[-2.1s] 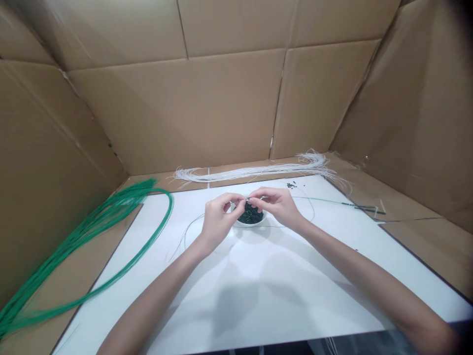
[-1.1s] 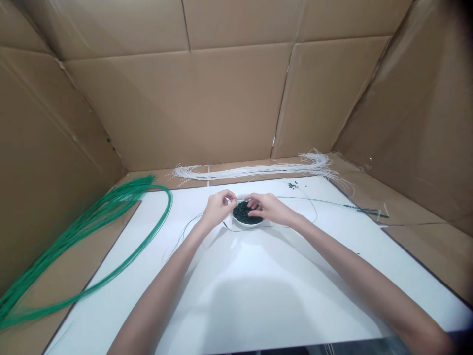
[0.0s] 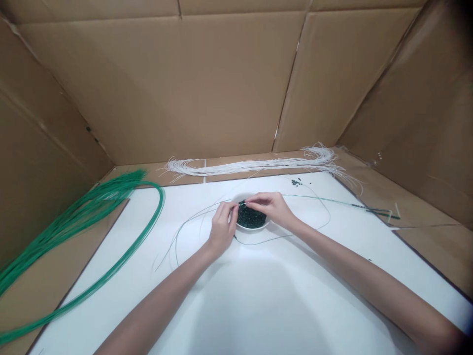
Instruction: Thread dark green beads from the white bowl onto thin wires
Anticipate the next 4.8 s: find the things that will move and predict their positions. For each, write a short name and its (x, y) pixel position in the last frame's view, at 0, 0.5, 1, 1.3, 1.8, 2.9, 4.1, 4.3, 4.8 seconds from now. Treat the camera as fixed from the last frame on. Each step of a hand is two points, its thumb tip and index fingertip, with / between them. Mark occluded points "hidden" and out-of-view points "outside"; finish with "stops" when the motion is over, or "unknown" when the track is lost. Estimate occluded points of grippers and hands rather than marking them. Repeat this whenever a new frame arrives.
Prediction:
thin wire with dark green beads: (236, 238) (236, 238) (233, 227) (229, 223) (226, 219) (220, 215) stops
left hand: (236, 210)/(239, 208) (237, 209)/(239, 208) (228, 191)/(231, 193) (226, 187)/(227, 187) (218, 183)/(219, 182) (204, 172)/(204, 169) stops
right hand: (248, 206)/(246, 204) (250, 205)/(249, 201) (251, 203)/(252, 201) (249, 206)/(250, 205) (248, 213)/(239, 214) (226, 220)/(220, 223) (228, 220)/(222, 215) (230, 220)/(224, 214) (228, 223)/(222, 217)

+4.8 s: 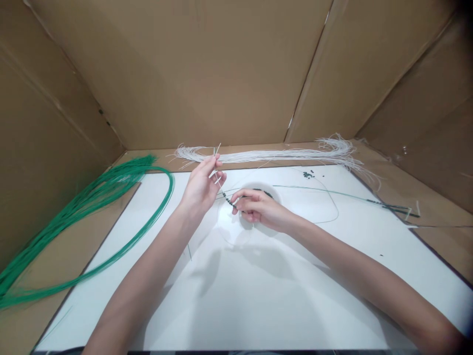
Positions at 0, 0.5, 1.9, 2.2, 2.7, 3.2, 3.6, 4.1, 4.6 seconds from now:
thin wire with dark green beads: (230, 201) (229, 201) (229, 212) (230, 220) (249, 226) stops
left hand: (217, 158)/(219, 156) (217, 158)/(218, 156) (238, 177)/(239, 180) (246, 189)/(246, 193) (250, 192)/(250, 195) stops
right hand: (239, 208)/(233, 203) (239, 209)/(234, 203) (261, 203)/(256, 208) (260, 195)/(256, 197) (264, 188)/(259, 188) stops

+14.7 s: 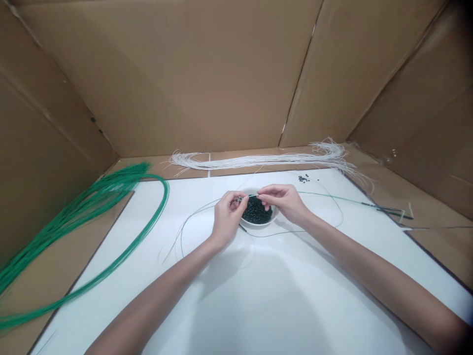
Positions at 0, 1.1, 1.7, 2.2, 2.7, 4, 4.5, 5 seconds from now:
right hand: (261, 199)/(259, 195) (258, 202)/(256, 198) (258, 202)/(254, 198) (258, 201)/(254, 198) (257, 202)/(256, 198) (254, 202)/(252, 202) (256, 201)/(255, 204) (261, 210)/(256, 214)

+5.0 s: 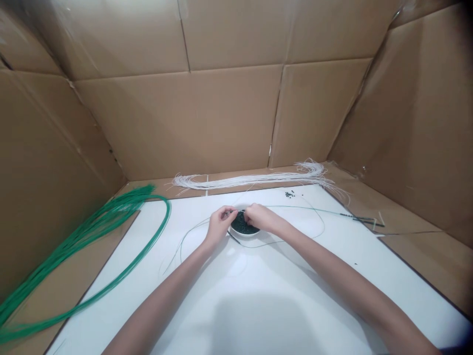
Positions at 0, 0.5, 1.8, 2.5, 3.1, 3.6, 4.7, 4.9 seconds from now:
right hand: (252, 223)/(248, 227) (248, 211)/(244, 211) (247, 215)/(245, 216) stops

